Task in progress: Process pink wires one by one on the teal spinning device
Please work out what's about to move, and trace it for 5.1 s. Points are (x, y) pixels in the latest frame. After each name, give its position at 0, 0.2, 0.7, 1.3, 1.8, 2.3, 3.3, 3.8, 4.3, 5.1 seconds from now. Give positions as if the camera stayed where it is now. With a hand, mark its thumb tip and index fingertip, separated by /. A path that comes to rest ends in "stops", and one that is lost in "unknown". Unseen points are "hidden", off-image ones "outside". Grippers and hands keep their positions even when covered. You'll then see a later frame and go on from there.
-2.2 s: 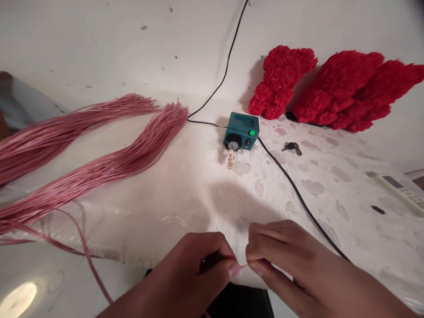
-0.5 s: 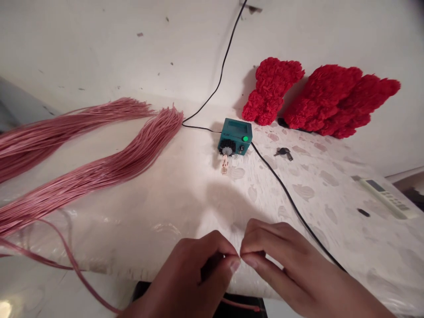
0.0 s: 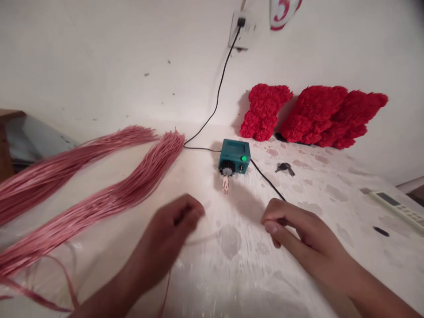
single pink wire: (192, 243) (172, 204) (189, 187) (215, 161) (219, 167) (219, 162) stops
left hand: (200, 205)/(197, 218) (174, 140)/(174, 147) (213, 154)/(212, 160) (212, 158)/(210, 165) (216, 166)/(213, 171) (218, 160)/(214, 166) stops
right hand: (267, 221)/(270, 234) (264, 186)/(265, 195) (246, 153)/(244, 150) (245, 158)/(242, 152) stops

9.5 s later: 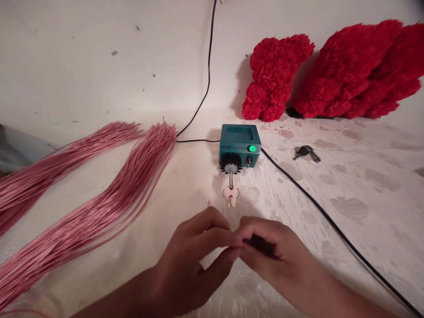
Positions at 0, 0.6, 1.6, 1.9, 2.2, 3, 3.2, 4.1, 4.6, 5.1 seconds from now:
single pink wire: (238, 246) (233, 244) (231, 252) (231, 253) (231, 250) (236, 258) (235, 256) (234, 258) (233, 256) (227, 233)
left hand: (232, 247)/(241, 247) (226, 243)/(225, 252) (230, 254)/(225, 266) (227, 254)/(226, 265) (227, 255)/(228, 266) (232, 258)/(224, 274) (233, 260)/(225, 276) (225, 258)/(223, 272) (224, 255)/(222, 269) (217, 234)/(219, 246)
right hand: (234, 247)/(239, 259) (236, 245)/(241, 259) (238, 253)/(237, 267) (239, 252)/(236, 265) (239, 252)/(236, 263) (241, 257)/(232, 253) (242, 260)/(240, 268) (241, 236)/(247, 252) (237, 247)/(244, 260) (245, 190)/(250, 204)

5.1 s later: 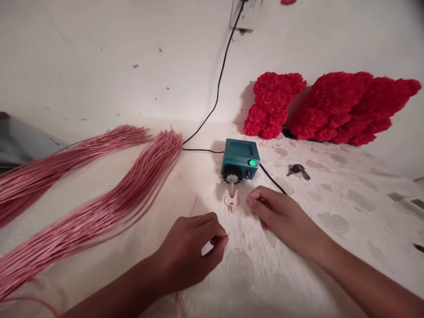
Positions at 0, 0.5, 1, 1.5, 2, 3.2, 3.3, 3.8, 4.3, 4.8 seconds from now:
single pink wire: (228, 235) (230, 241) (227, 233) (227, 222) (229, 217) (230, 213) stops
left hand: (219, 235)/(221, 246) (219, 243)/(222, 252) (217, 234)/(221, 242) (218, 227)/(220, 237) (224, 222)/(224, 232) (223, 218)/(225, 225) (223, 219)/(225, 226) (224, 216)/(225, 226) stops
right hand: (246, 198)/(249, 211) (237, 203)/(234, 208) (231, 187)/(236, 208) (228, 185)/(239, 203) (229, 186)/(240, 203) (228, 183)/(238, 204) (227, 184)/(238, 204) (230, 183)/(237, 204) stops

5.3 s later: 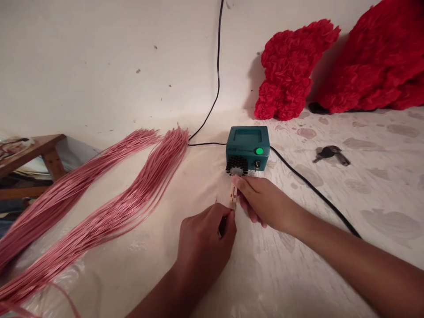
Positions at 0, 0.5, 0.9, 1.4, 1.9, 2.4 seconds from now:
single pink wire: (233, 210) (232, 209) (233, 210) (232, 213) (229, 218) (230, 218)
left hand: (226, 215)/(229, 224) (225, 214)/(228, 225) (225, 215)/(228, 226) (224, 216)/(226, 231) (220, 224)/(225, 237) (221, 223)/(227, 233)
right hand: (234, 177)/(240, 203) (233, 177)/(248, 198) (263, 151)/(261, 141) (259, 151)/(257, 144) (258, 152)/(257, 144) (237, 212)/(219, 209)

